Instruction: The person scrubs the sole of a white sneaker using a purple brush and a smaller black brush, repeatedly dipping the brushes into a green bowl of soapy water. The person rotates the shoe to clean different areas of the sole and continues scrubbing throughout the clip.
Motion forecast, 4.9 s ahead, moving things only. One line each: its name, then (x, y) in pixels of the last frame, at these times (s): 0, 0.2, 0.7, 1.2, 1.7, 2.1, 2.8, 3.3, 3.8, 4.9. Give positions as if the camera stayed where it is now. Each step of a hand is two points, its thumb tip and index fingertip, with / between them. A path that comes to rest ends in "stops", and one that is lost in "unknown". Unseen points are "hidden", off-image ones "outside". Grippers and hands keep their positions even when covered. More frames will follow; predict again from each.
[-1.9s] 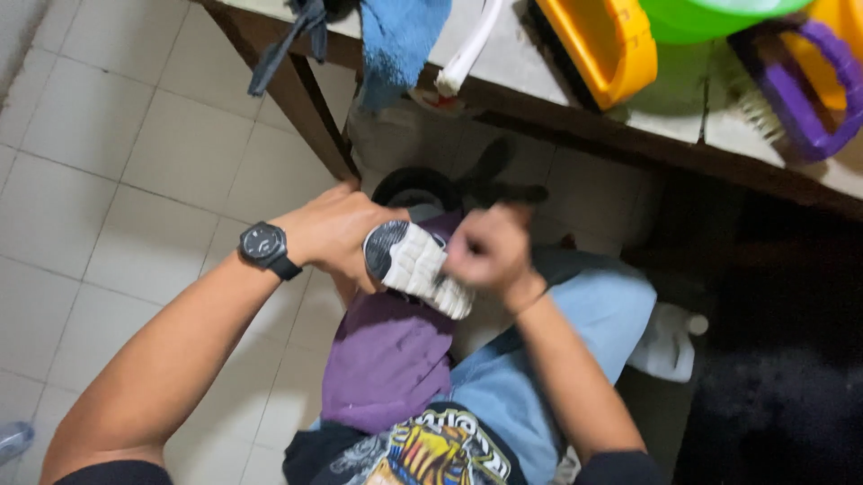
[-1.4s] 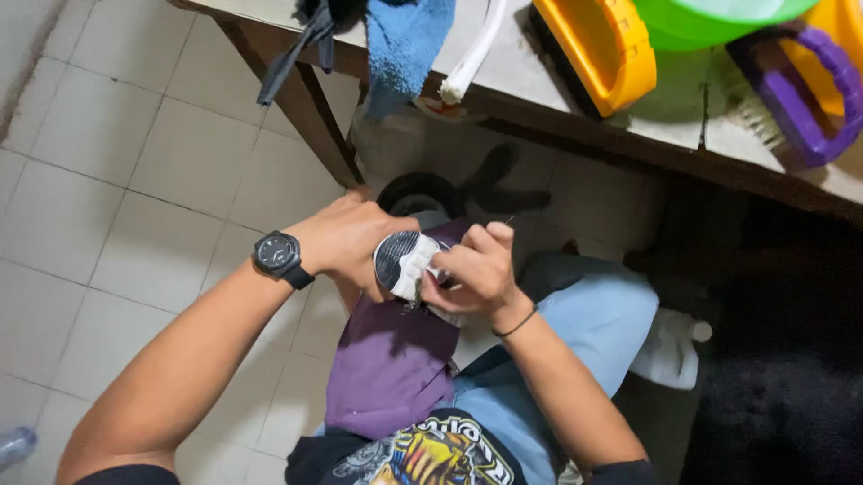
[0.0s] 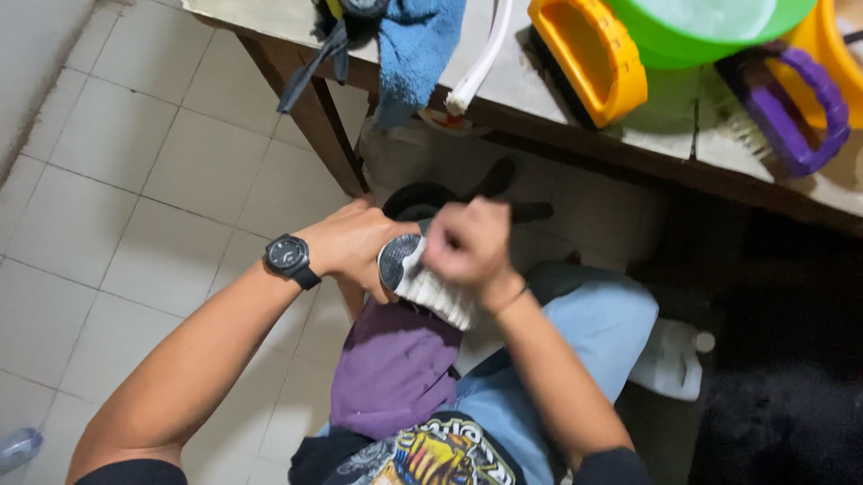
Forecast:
black sneaker with white sole: (423, 280) (414, 265) (348, 260) (321, 266) (332, 270) (336, 262) (321, 270) (311, 268) (328, 261) (352, 277)
small black brush: (448, 242) (459, 235) (485, 218) (435, 241) (440, 261) (465, 196) (449, 260) (462, 209) (461, 239) outside
left hand: (385, 307)/(411, 248) (381, 306)/(403, 243) (298, 302)/(327, 234) (258, 305)/(287, 253) (268, 298)/(298, 242) (272, 297)/(302, 235) (255, 305)/(285, 247) (249, 307)/(273, 251) (270, 299)/(290, 240) (342, 333)/(297, 248)
right hand: (430, 230)/(440, 228) (444, 232)/(449, 241) (466, 220)/(476, 220) (421, 234)/(432, 235) (443, 228)/(443, 228) (454, 197)/(459, 203) (446, 232)/(449, 226) (445, 209)/(454, 199) (458, 231)/(462, 227) outside

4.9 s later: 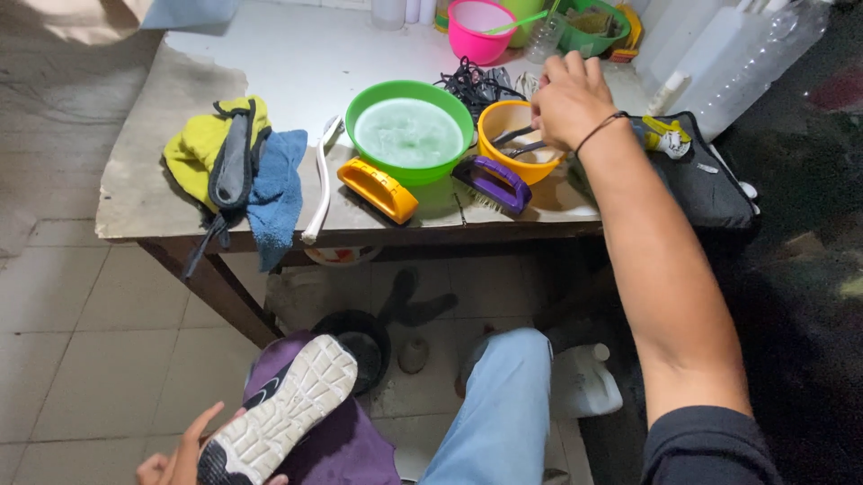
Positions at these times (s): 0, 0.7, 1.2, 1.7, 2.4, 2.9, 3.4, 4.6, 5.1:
black sneaker with white sole: (280, 412) (287, 407) (301, 413) (309, 403) (311, 399) (312, 398) (314, 394) (312, 419) (329, 412)
small black brush: (520, 132) (553, 136) (332, 416) (334, 412) (351, 369) (352, 369) (350, 374) (334, 379) (315, 371)
left hand: (283, 473)/(220, 404) (296, 476)/(246, 409) (316, 473)/(265, 425) (329, 450)/(277, 413) (330, 442)/(282, 411) (318, 440)/(287, 410) (320, 441)/(289, 406) (310, 472)/(310, 396) (298, 461)/(316, 387)
right hand: (537, 122)/(538, 120) (574, 147)/(564, 150) (335, 372)/(347, 375) (332, 372)/(351, 377) (342, 360)/(355, 360) (343, 368)/(359, 360) (339, 374)/(355, 368) (309, 388)/(321, 385) (299, 366)/(310, 362)

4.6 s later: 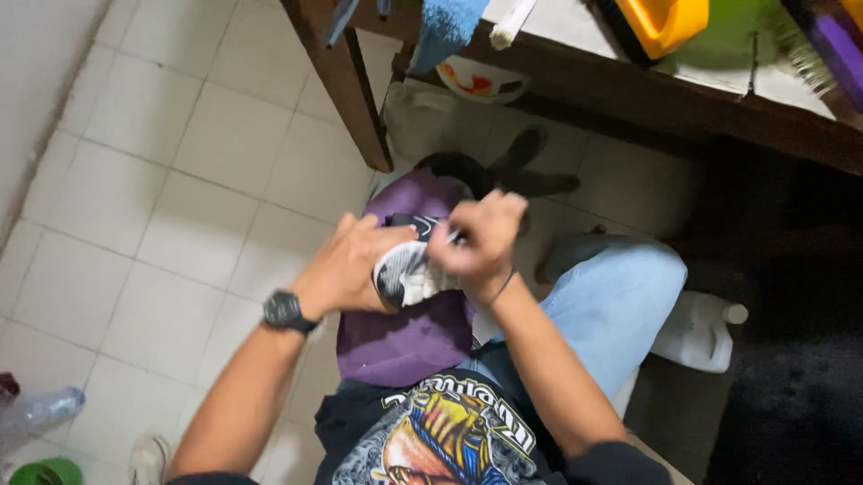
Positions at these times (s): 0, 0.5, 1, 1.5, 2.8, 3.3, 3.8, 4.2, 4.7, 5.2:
black sneaker with white sole: (415, 267) (432, 265) (437, 257) (439, 260) (430, 253) (427, 253) (418, 244) (423, 245) (407, 255) (411, 256)
small black brush: (453, 240) (437, 224) (445, 218) (449, 210) (450, 221) (457, 221) (480, 251) (450, 274) (441, 254) (422, 259)
left hand: (401, 315)/(420, 244) (392, 298)/(425, 234) (399, 295)/(430, 231) (402, 298)/(421, 239) (389, 299)/(425, 228) (388, 299)/(422, 227) (412, 304)/(398, 226) (422, 300)/(396, 229) (389, 303)/(403, 229) (385, 302)/(414, 230)
right hand: (424, 238)/(438, 241) (422, 211)/(435, 212) (434, 208)/(445, 206) (435, 201)/(444, 207) (444, 207)/(455, 201) (454, 206)/(462, 201) (472, 241)/(477, 236) (458, 248)/(466, 244) (439, 225)/(449, 223) (417, 222)/(431, 217)

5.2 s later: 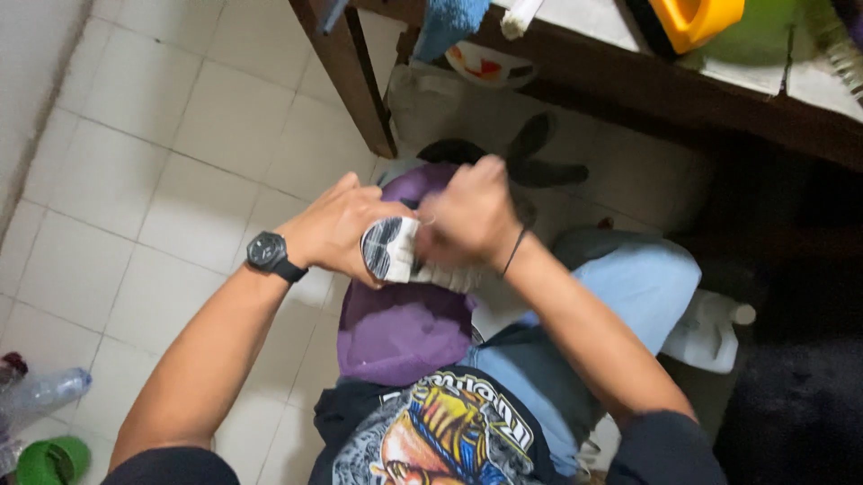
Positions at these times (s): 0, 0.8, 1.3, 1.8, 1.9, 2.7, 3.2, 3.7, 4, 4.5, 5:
black sneaker with white sole: (411, 253) (406, 255) (423, 249) (417, 248) (422, 247) (423, 247) (420, 244) (390, 260) (381, 258) (385, 251) (389, 251)
small black brush: (422, 259) (428, 251) (458, 249) (476, 237) (438, 267) (453, 269) (472, 244) (471, 242) (425, 271) (425, 267) (434, 254)
left hand: (383, 300)/(415, 227) (381, 303)/(415, 224) (407, 303)/(403, 234) (418, 298)/(396, 237) (425, 299)/(399, 238) (429, 303)/(396, 236) (424, 305)/(393, 237) (360, 325)/(364, 239) (338, 306)/(365, 231) (338, 301)/(374, 224) (342, 302)/(374, 220)
right hand: (418, 221)/(432, 215) (420, 223)/(427, 216) (459, 232)/(468, 222) (466, 227)/(478, 218) (441, 242)/(452, 231) (451, 247)/(461, 235) (470, 235)/(477, 225) (462, 229)/(472, 222) (437, 229)/(445, 231) (418, 231)/(428, 223) (428, 227)/(435, 211)

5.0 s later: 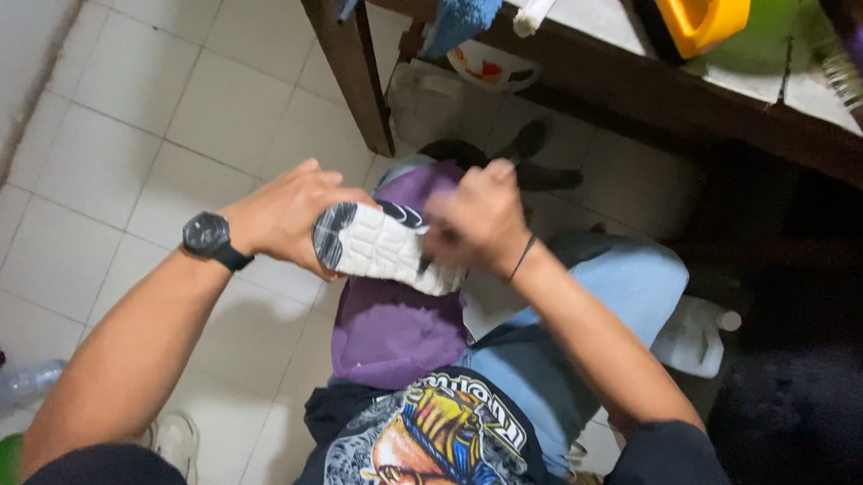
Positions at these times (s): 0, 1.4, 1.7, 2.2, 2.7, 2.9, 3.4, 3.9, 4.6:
small black brush: (434, 251) (423, 225) (419, 227) (423, 222) (450, 218) (459, 220) (461, 224) (454, 221) (433, 274)
left hand: (340, 297)/(375, 216) (339, 295)/(372, 216) (340, 296)/(374, 211) (340, 294)/(372, 213) (342, 293)/(373, 215) (340, 298)/(372, 213) (337, 301)/(363, 218) (335, 301)/(363, 217) (329, 305)/(356, 214)
right hand: (429, 223)/(437, 208) (410, 210)/(418, 208) (404, 206)/(406, 198) (417, 210)/(421, 190) (441, 207)/(446, 189) (447, 213)/(449, 203) (454, 210)/(457, 203) (445, 205)/(444, 191) (451, 242)/(462, 244)

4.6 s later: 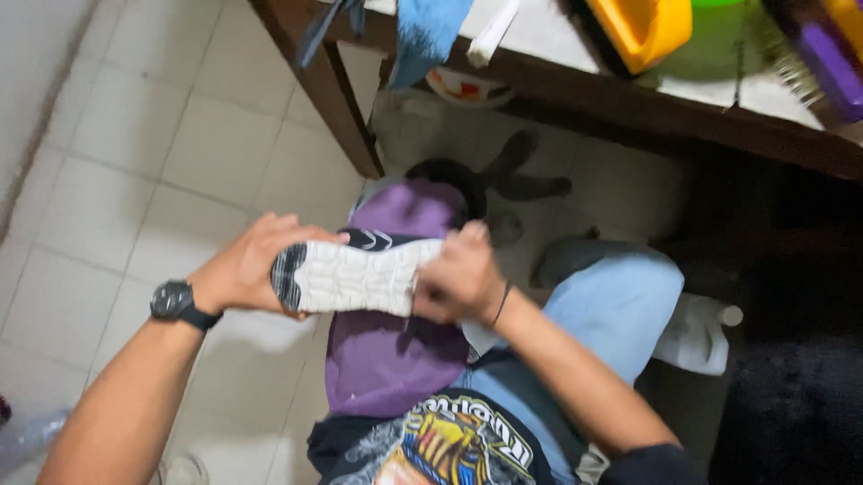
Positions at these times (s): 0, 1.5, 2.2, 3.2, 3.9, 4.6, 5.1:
black sneaker with white sole: (364, 275) (340, 266) (340, 262) (340, 271) (351, 270) (363, 288) (378, 303)
small black brush: (419, 294) (409, 296) (456, 253) (459, 247) (471, 225) (484, 240) (480, 239)
left hand: (316, 332)/(340, 240) (292, 318)/(313, 238) (289, 321)/(311, 231) (277, 319)/(309, 246) (305, 322)/(319, 238) (325, 354)/(327, 268) (349, 352)/(338, 285)
right hand: (435, 261)/(447, 263) (407, 262)/(430, 262) (448, 239)/(457, 231) (462, 228)/(464, 216) (469, 208)/(479, 193) (477, 228)/(485, 219) (473, 231)/(472, 219)

